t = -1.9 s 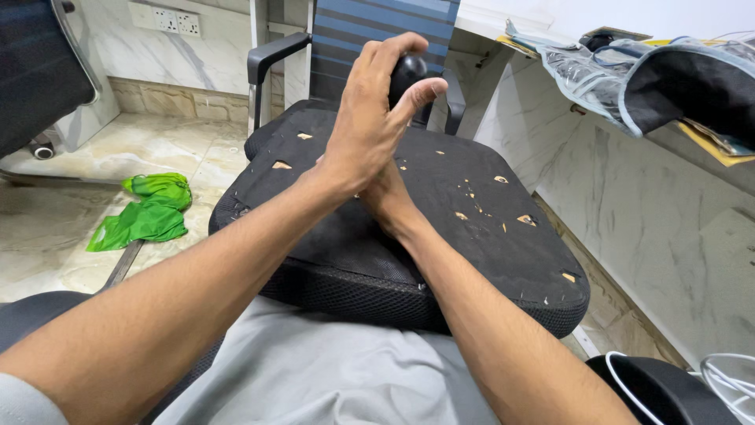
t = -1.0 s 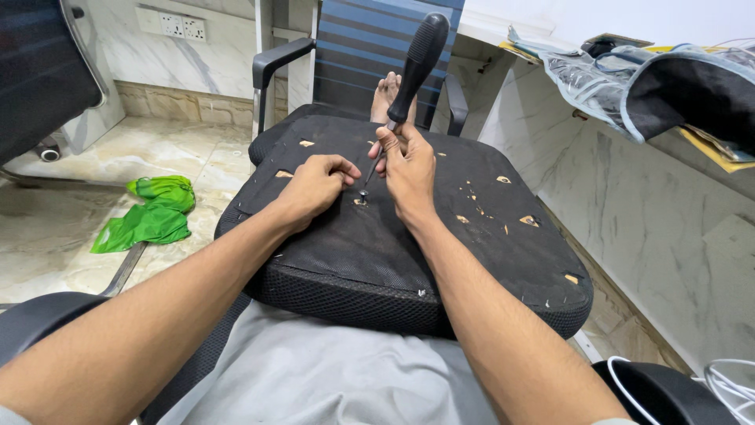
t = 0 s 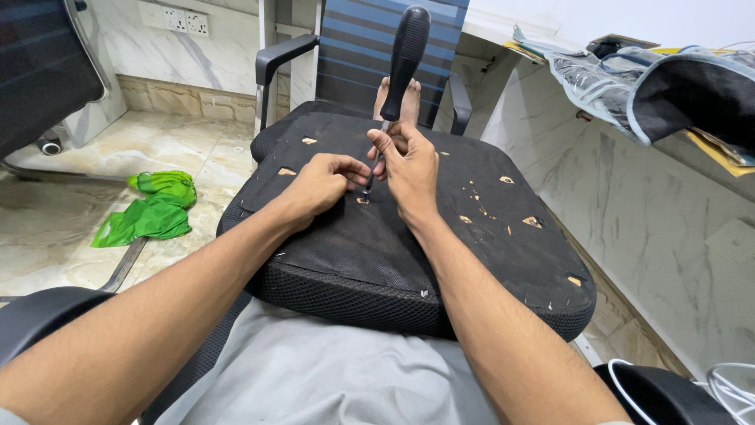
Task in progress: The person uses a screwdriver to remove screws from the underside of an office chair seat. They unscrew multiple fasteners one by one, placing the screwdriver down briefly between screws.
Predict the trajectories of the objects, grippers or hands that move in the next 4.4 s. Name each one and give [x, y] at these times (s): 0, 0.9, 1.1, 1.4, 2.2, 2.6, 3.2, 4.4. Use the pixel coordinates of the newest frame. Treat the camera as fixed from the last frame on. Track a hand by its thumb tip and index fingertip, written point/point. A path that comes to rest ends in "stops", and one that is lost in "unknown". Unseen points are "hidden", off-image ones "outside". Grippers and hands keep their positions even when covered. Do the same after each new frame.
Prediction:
black-handled screwdriver: [396, 92] [375, 88] [371, 87] [383, 88] [381, 91] [379, 91] [377, 93] [386, 96]
left hand: [343, 182]/[368, 175] [373, 181]/[375, 177] [371, 173]/[373, 172] [377, 174]/[376, 176] [374, 175]/[379, 179] [375, 179]/[379, 182] stops

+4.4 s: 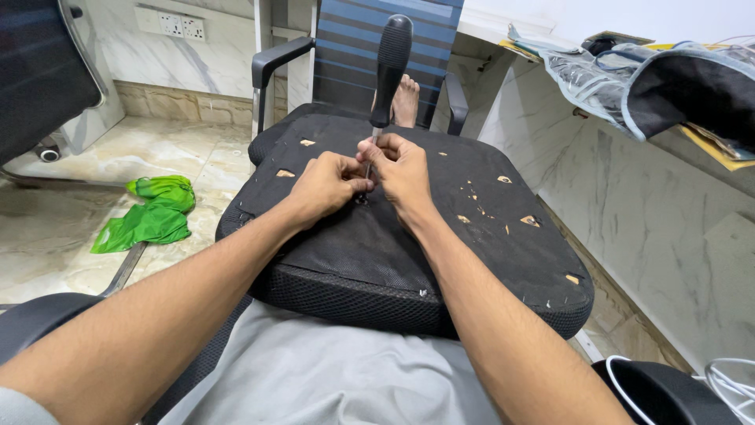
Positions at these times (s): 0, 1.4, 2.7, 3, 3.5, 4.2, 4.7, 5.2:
black-handled screwdriver: [383, 97] [370, 97] [360, 101] [368, 100] [362, 98] [346, 102] [365, 94] [372, 97]
left hand: [370, 184]/[370, 177] [368, 187]/[357, 187] [367, 190]/[358, 189] [369, 191]/[363, 187] [369, 190]/[368, 190] [368, 192]/[370, 190] [364, 170]/[371, 172] [369, 170]/[375, 176]
right hand: [365, 142]/[363, 144] [360, 145]/[360, 144] [355, 151]/[358, 149] [359, 152]/[355, 147] [363, 97]/[346, 91] [351, 112]/[337, 103] [357, 109]/[362, 92] [362, 107]/[356, 97]

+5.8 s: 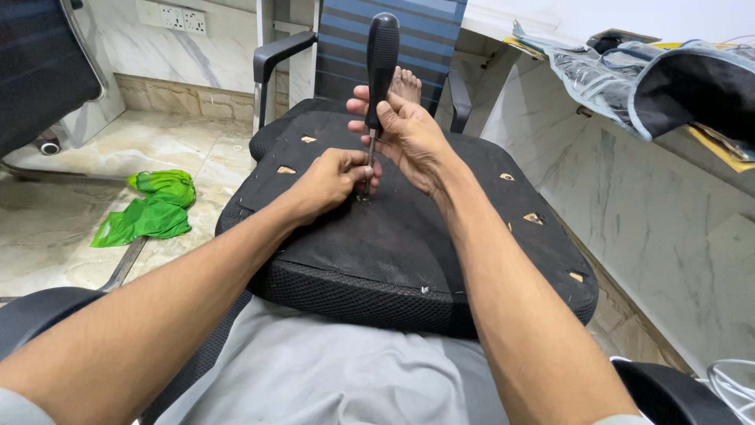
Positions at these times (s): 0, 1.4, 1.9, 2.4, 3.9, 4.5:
black-handled screwdriver: [377, 94] [403, 97] [515, 129] [546, 207] [488, 213] [509, 134]
black office chair seat cushion: [405, 224] [405, 224] [396, 219] [384, 215] [339, 201] [340, 201]
left hand: [372, 168]/[379, 177] [367, 176]/[380, 173] [330, 197]/[309, 164] [272, 177]/[237, 178] [443, 259]/[452, 229] [429, 200]/[435, 204]
right hand: [379, 100]/[363, 90] [399, 103]/[388, 96] [498, 112]/[500, 131] [525, 212]/[546, 234] [469, 222]/[479, 248] [525, 118]/[506, 117]

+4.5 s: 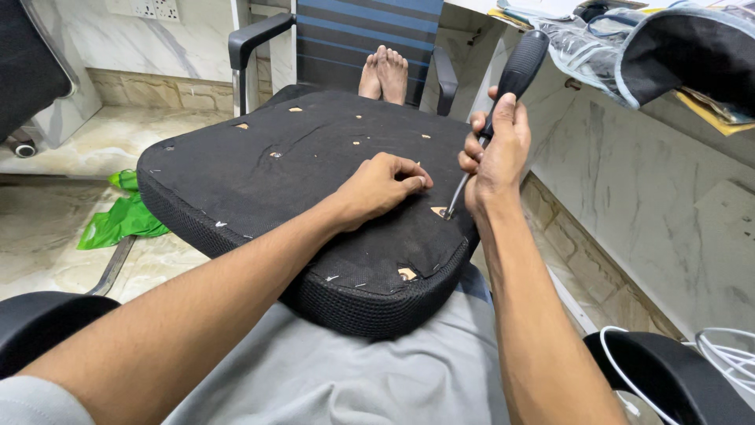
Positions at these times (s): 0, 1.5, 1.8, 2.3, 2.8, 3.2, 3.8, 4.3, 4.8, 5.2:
black-handled screwdriver: [498, 111] [493, 100] [482, 98] [478, 96] [490, 103] [491, 103] [500, 109] [484, 104] stops
left hand: [420, 182]/[426, 186] [428, 210]/[428, 192] [429, 208]/[433, 191] [450, 191]/[454, 181] [453, 195]/[457, 189] [454, 198]/[459, 198] [456, 198]/[461, 197] [455, 191]/[462, 192] [450, 194]/[456, 191] [451, 199]/[457, 195]
right hand: [512, 93]/[493, 93] [514, 76]/[475, 88] [489, 79]/[461, 95] [472, 71]/[459, 86] [477, 50]/[475, 93] [467, 72]/[472, 92] [485, 70]/[518, 104] [461, 51]/[475, 81] [465, 47]/[474, 68] [458, 44]/[465, 73]

